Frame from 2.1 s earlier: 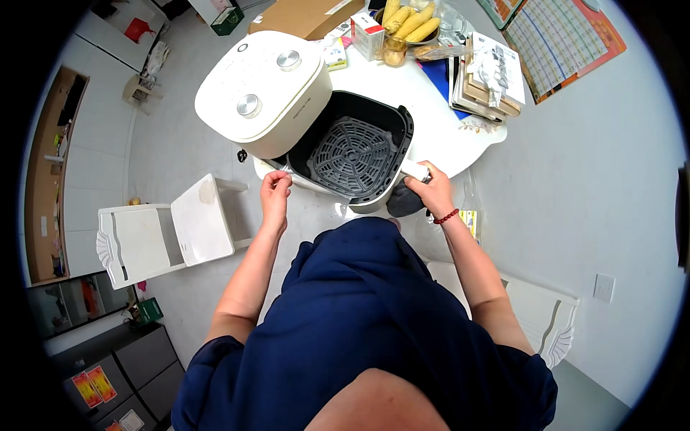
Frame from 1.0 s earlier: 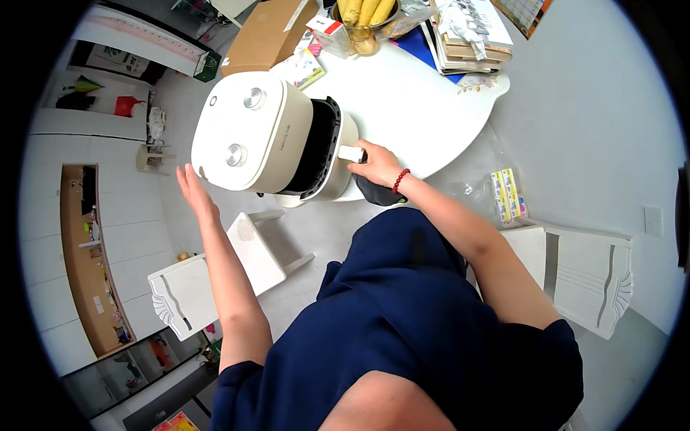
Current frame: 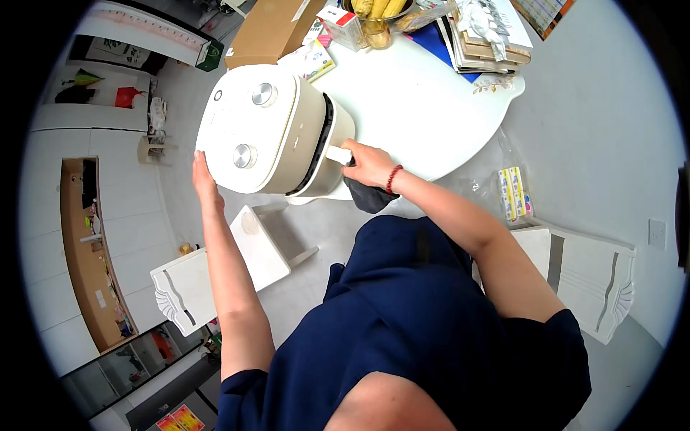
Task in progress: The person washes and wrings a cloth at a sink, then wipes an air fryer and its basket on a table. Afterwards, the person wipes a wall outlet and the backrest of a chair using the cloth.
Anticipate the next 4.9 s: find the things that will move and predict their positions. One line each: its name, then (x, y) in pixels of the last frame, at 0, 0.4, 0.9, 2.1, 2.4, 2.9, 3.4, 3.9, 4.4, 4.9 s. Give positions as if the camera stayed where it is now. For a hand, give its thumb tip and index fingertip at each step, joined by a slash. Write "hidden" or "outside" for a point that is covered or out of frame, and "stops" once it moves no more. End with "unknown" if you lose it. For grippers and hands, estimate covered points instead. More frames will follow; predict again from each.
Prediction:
yellow and gray cloth: (368, 195) (364, 191) (363, 188) (413, 173) (364, 227) (379, 227) (488, 142) (519, 145) (475, 229) (472, 288)
left hand: (197, 152)/(207, 147) (197, 151)/(208, 148) (196, 151)/(207, 147) (321, 205)/(326, 204) (329, 211)/(334, 211) (336, 222)/(341, 221) (406, 196)/(410, 198) (458, 171)/(454, 167) (452, 209)/(454, 205) (475, 238)/(471, 242)
right hand: (345, 170)/(346, 154) (343, 172)/(338, 156) (339, 168)/(334, 155) (386, 164)/(367, 152) (365, 219)/(348, 213) (385, 223)/(373, 227) (503, 118)/(493, 106) (531, 139)/(524, 128) (507, 246)/(505, 235) (477, 322)/(477, 311)

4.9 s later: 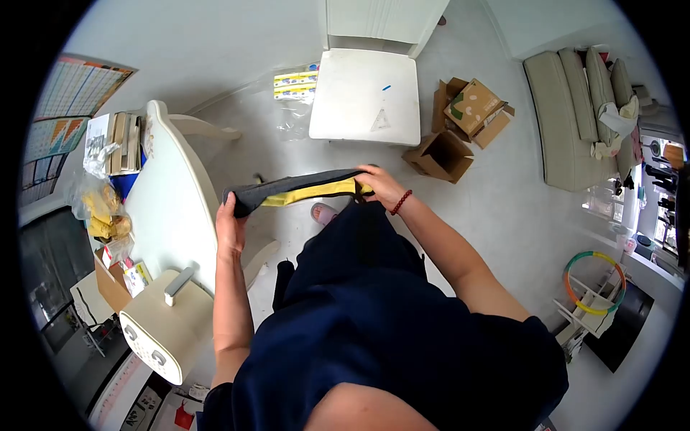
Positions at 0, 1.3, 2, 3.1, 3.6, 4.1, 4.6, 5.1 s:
yellow and gray cloth: (299, 189) (366, 151) (356, 164) (298, 173) (179, 199) (162, 202) (164, 200) (166, 197)
small blue pen cap: (386, 88) (386, 88) (386, 88) (293, 98) (145, 145) (134, 156) (146, 142) (150, 146)
clear plastic triangle ruler: (381, 121) (359, 125) (357, 145) (260, 159) (154, 191) (143, 197) (147, 194) (148, 190)
left hand: (229, 193)/(241, 192) (369, 143)/(369, 145) (357, 159)/(359, 161) (282, 166)/(287, 164) (163, 191)/(169, 182) (148, 198)/(154, 189) (152, 194)/(157, 187) (153, 190)/(159, 182)
right hand: (355, 179)/(347, 175) (366, 124)/(362, 131) (393, 102)/(394, 103) (301, 97)/(292, 100) (150, 141)/(151, 145) (137, 151)/(140, 154) (151, 143)/(152, 139) (155, 142)/(156, 139)

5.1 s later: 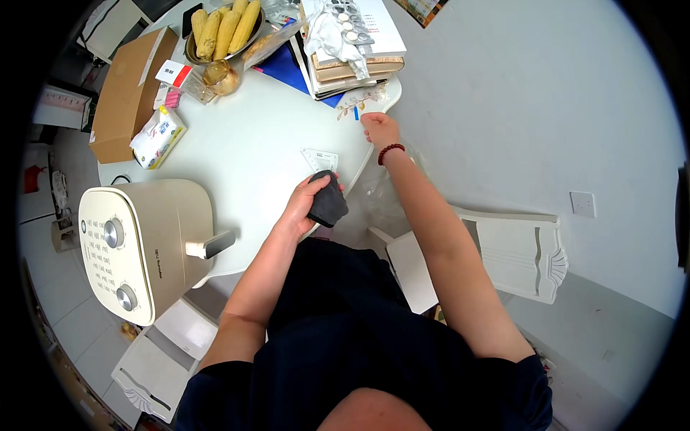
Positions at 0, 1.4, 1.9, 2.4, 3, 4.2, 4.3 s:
yellow and gray cloth: (327, 200) (411, 263) (409, 340) (419, 364) (410, 380) (412, 356) (413, 355)
small blue pen cap: (356, 113) (478, 302) (361, 395) hidden hidden hidden hidden
clear plastic triangle ruler: (320, 161) (446, 244) (436, 345) (438, 365) (439, 390) (329, 204) (327, 200)
left hand: (328, 177)/(335, 176) (428, 247)/(426, 246) (437, 333)/(432, 329) (437, 365)/(432, 357) (422, 379)/(423, 376) (336, 178)/(336, 179) (324, 158)/(323, 160)
right hand: (362, 119)/(363, 117) (469, 302)/(470, 295) (352, 387)/(353, 385) (361, 393)/(355, 391) (438, 381)/(439, 372) (422, 362)/(420, 351) (421, 361)/(420, 351)

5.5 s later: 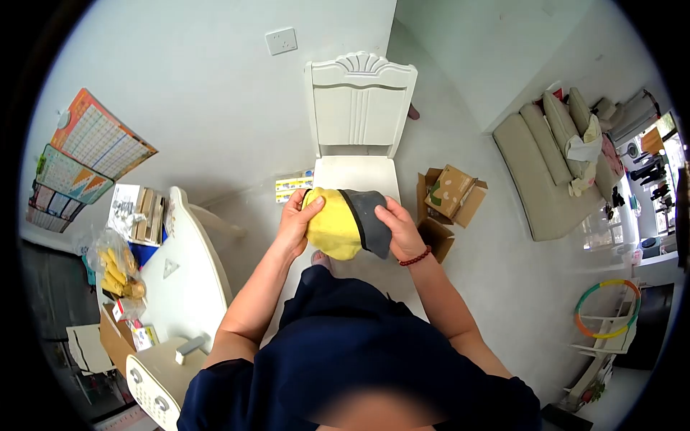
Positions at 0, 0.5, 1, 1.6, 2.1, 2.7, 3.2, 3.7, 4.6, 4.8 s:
yellow and gray cloth: (345, 223) (330, 169) (362, 99) (285, 37) (283, 41) (290, 56) (279, 70) (292, 69) (284, 41) (283, 31)
left hand: (322, 198)/(320, 191) (321, 132)/(322, 125) (309, 74)/(309, 73) (261, 27)/(261, 26) (261, 30)/(261, 28) (255, 34)/(261, 29) stops
right hand: (379, 208)/(368, 199) (351, 176)/(346, 173) (380, 80)/(366, 77) (275, 39)/(279, 31) (277, 40)/(281, 31) (293, 46)/(301, 40) (280, 67)/(284, 59) (291, 60)/(300, 54) (287, 36)/(284, 28) (273, 42)/(270, 33)

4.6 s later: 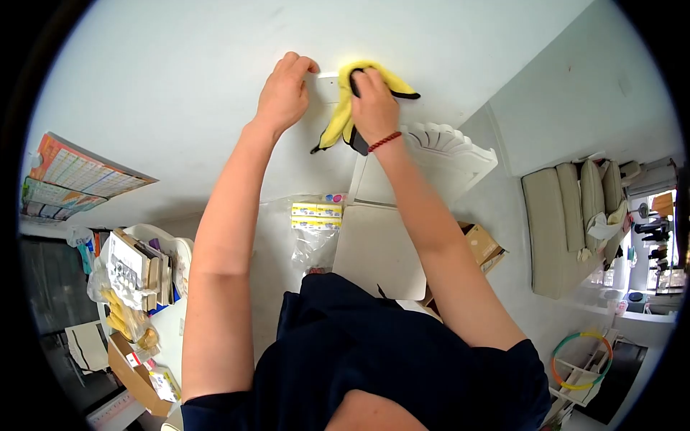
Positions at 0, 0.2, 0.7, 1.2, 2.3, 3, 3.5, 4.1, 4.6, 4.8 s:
yellow and gray cloth: (350, 100) (350, 82) (352, 117) (432, 147) (428, 159) (461, 151) (461, 158) (474, 155) (497, 158) (483, 157)
white wooden chair with carved backrest: (390, 207) (390, 207) (390, 207) (395, 205) (396, 217) (406, 217) stops
left hand: (297, 83)/(314, 72) (295, 82)/(312, 72) (294, 83)/(313, 71) (370, 125)/(368, 111) (374, 142)/(364, 133) (423, 147)/(405, 143) stops
right hand: (356, 92)/(354, 76) (331, 96)/(329, 81) (357, 105)/(373, 97) (447, 128)/(454, 125) (445, 138)/(448, 131) (450, 161)/(454, 150) (469, 159)/(470, 150) (477, 164)/(479, 158) (490, 162)/(490, 156) (469, 167)/(466, 157)

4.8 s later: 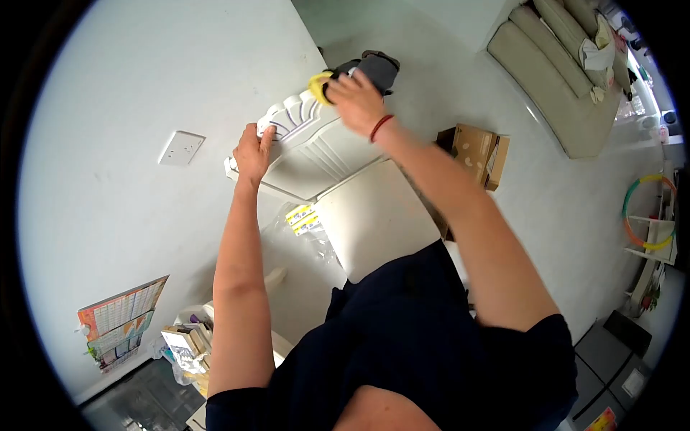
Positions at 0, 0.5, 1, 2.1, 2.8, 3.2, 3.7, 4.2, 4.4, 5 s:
yellow and gray cloth: (347, 80) (332, 115) (324, 113) (320, 150) (364, 133) (355, 137) (364, 132) (368, 129) (326, 99) (318, 113)
left hand: (273, 125)/(261, 136) (273, 126)/(262, 136) (273, 126)/(261, 133) (273, 128)/(262, 132) (273, 127)/(262, 130) (274, 128)/(263, 133) (273, 128)/(261, 131) (274, 129)/(263, 129) (271, 132)/(261, 127) (252, 147)/(240, 135)
right hand: (338, 102)/(328, 95) (317, 125)/(323, 113) (317, 110)/(327, 105) (318, 130)/(329, 124) (369, 118)/(367, 116) (367, 117)/(366, 115) (372, 117)/(373, 107) (371, 122)/(375, 109) (328, 86)/(328, 68) (319, 105)/(315, 91)

